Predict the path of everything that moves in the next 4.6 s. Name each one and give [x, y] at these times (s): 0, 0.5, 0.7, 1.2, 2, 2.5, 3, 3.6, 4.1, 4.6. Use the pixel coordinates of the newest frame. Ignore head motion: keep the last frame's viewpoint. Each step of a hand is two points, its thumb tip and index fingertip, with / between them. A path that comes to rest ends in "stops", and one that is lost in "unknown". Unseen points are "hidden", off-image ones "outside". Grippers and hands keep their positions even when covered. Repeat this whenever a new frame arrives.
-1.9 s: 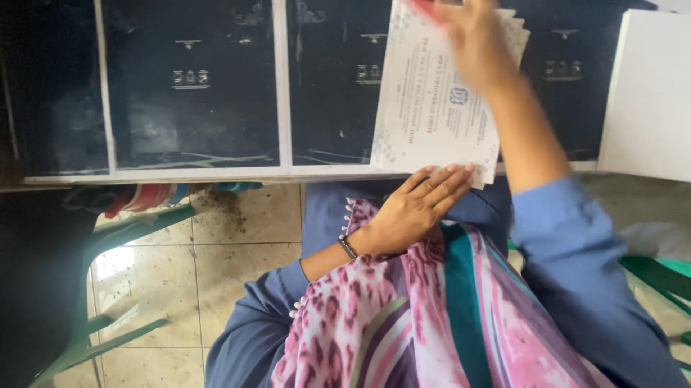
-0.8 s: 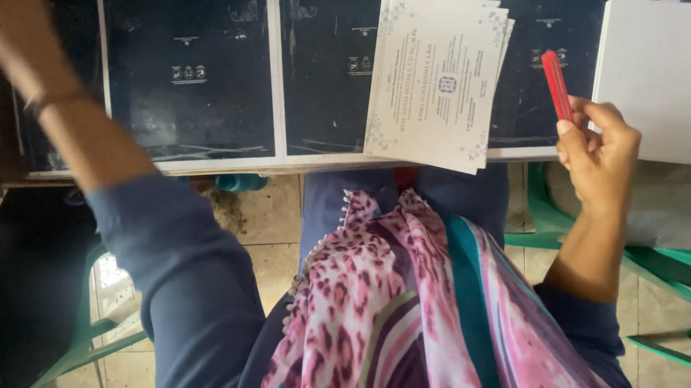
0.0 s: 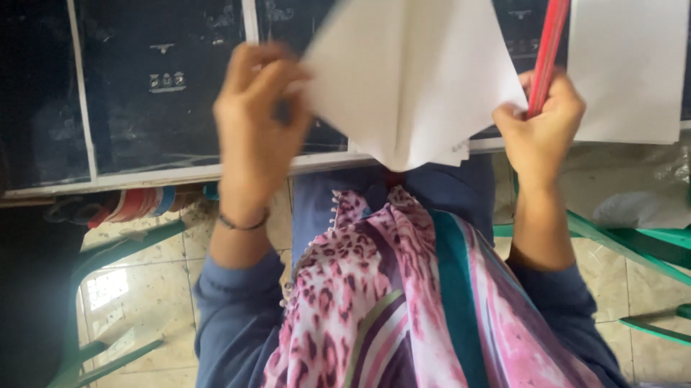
red plastic folding tool: [548, 52] [651, 57] outside outside [573, 90] [543, 87] [544, 88] [503, 80] [502, 73] [478, 112]
blue and white folded invitation card: [405, 75] [396, 66] [404, 63] [406, 59] [359, 77] [356, 83] [373, 76] [379, 72] [389, 67] [423, 69]
white paper insert: [626, 65] [616, 63] [619, 68] [622, 71] [461, 86] [441, 86] [450, 86] [437, 79] hidden hidden
left hand: [290, 93]/[308, 77] [280, 144]/[282, 132] [273, 129]/[274, 120] [294, 117]/[295, 111] [389, 135]/[388, 115] [382, 143]/[378, 121] [387, 144]/[385, 126] [391, 155]/[393, 129] [309, 142]/[298, 106] [433, 144]/[431, 95]
right hand: [511, 107]/[519, 87] [596, 89]/[624, 86] [647, 74]/outside [652, 83]/[688, 98] [512, 106]/[537, 83] [494, 105]/[513, 87] [498, 110]/[518, 97] [472, 110]/[493, 104] [466, 111]/[499, 106] [451, 153]/[481, 136]

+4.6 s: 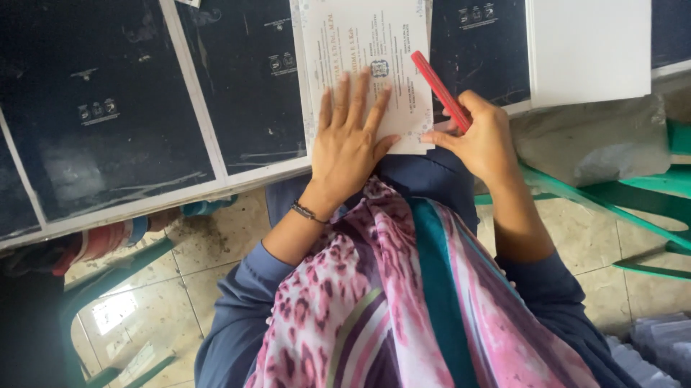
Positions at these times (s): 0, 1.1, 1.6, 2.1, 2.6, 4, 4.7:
red plastic folding tool: [443, 94] outside [404, 55] [305, 174] [338, 148] [585, 110] [492, 33]
blue and white folded invitation card: [369, 67] [331, 53] [331, 53] [331, 53] [331, 53] hidden hidden
blue and white folded invitation card: hidden outside outside [268, 82] [270, 97] [318, 68] [304, 74]
white paper insert: [591, 45] [591, 45] [591, 45] [591, 45] [591, 45] [522, 38] [392, 58]
left hand: [401, 135]/[390, 84] [296, 115]/[316, 93] outside [280, 178]/[278, 163] [261, 165]/[253, 159] [307, 120]/[312, 100] [340, 130]/[331, 104]
right hand: [421, 141]/[449, 119] outside [440, 75]/[417, 46] [327, 167]/[309, 144] [354, 120]/[352, 122] [603, 46]/[591, 56] [445, 64]/[463, 37]

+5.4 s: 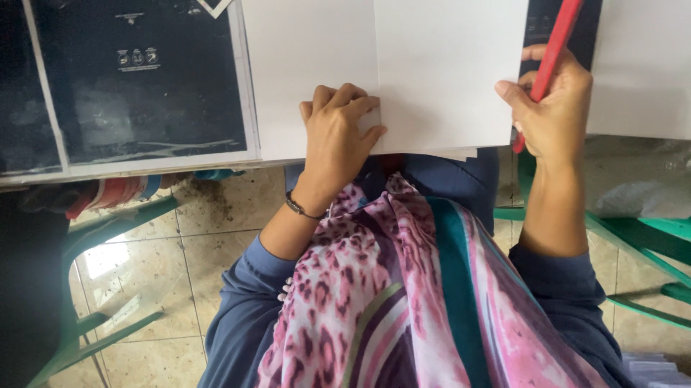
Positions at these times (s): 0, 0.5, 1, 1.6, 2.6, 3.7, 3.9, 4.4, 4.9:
red plastic folding tool: [552, 59] [525, 48] [532, 50] [505, 78] [377, 93] [395, 54] [367, 82] [420, 100] [481, 80]
blue and white folded invitation card: [362, 59] [367, 58] [376, 62] [447, 41] outside stops
blue and white folded invitation card: hidden hidden hidden hidden hidden [405, 76] [434, 94] [473, 93] [445, 105]
left hand: [380, 130]/[376, 104] [377, 128]/[378, 101] [326, 186]/[330, 167] [451, 117]/[449, 64] [423, 185]/[442, 161] [322, 136]/[308, 95] [344, 132]/[357, 118] [394, 136]/[393, 132] [361, 130]/[362, 122]
right hand: [498, 83]/[523, 61] [485, 84]/[508, 79] [495, 94]/[519, 68] [467, 123]/[497, 103] [388, 108]/[349, 90] [392, 86]/[401, 83] [357, 111]/[383, 117] [397, 120]/[405, 134] [474, 120]/[480, 127]

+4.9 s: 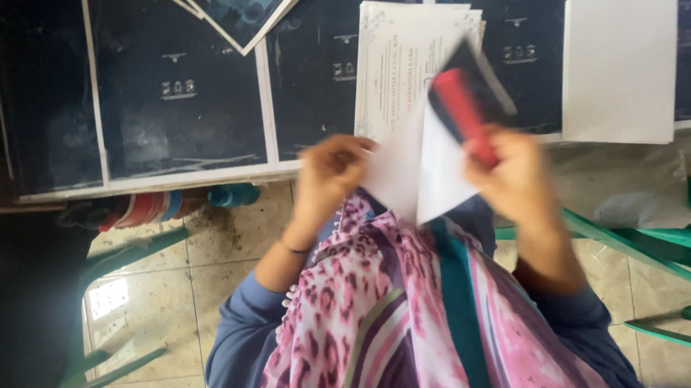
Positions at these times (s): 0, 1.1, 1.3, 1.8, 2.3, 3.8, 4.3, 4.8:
red plastic folding tool: [466, 119] outside outside [558, 93] [536, 95] [516, 95] [451, 89] [380, 31]
blue and white folded invitation card: [437, 140] [383, 97] [383, 97] [369, 101] [367, 100] [430, 94] [421, 89] [413, 92]
white paper insert: [619, 65] [614, 83] [626, 78] [464, 102] [451, 103] hidden hidden hidden
left hand: [365, 163]/[366, 156] [269, 133]/[270, 132] [285, 142]/[292, 125] [390, 152]/[390, 129] [388, 158]/[383, 135] [419, 143]/[433, 116] [441, 203]/[454, 180] [418, 198]/[451, 179]
right hand: [464, 152]/[470, 158] [645, 95]/[687, 101] [668, 89]/[672, 91] [501, 114]/[521, 95] [489, 114]/[509, 95] [491, 106]/[488, 119] [470, 114]/[464, 96] [383, 30]/outside

